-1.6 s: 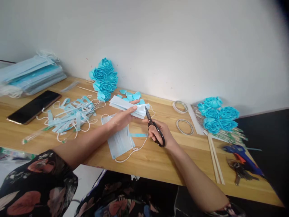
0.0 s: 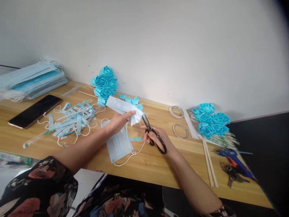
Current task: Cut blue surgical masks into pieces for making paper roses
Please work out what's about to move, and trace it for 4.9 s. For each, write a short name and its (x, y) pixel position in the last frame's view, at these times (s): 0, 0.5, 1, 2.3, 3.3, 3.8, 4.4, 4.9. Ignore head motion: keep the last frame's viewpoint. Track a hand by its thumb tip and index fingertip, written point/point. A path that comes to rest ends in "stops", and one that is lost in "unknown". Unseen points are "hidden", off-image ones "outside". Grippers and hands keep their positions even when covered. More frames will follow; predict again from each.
trimmed surgical mask: (126, 108) (128, 108) (131, 105) (131, 107) (130, 108) (132, 106) stops
left hand: (136, 110)/(135, 110) (138, 112)/(136, 112) (140, 114)/(140, 109) (140, 115)/(139, 112) (140, 115)/(139, 112) (139, 111)/(139, 109) (138, 109)/(138, 105) (141, 114)/(141, 110)

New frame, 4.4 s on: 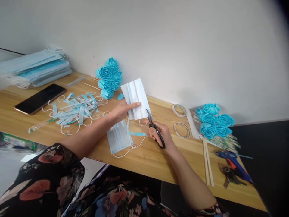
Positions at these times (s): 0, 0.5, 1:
left hand: (141, 103)/(141, 100) (144, 109)/(144, 105) (140, 109)/(142, 107)

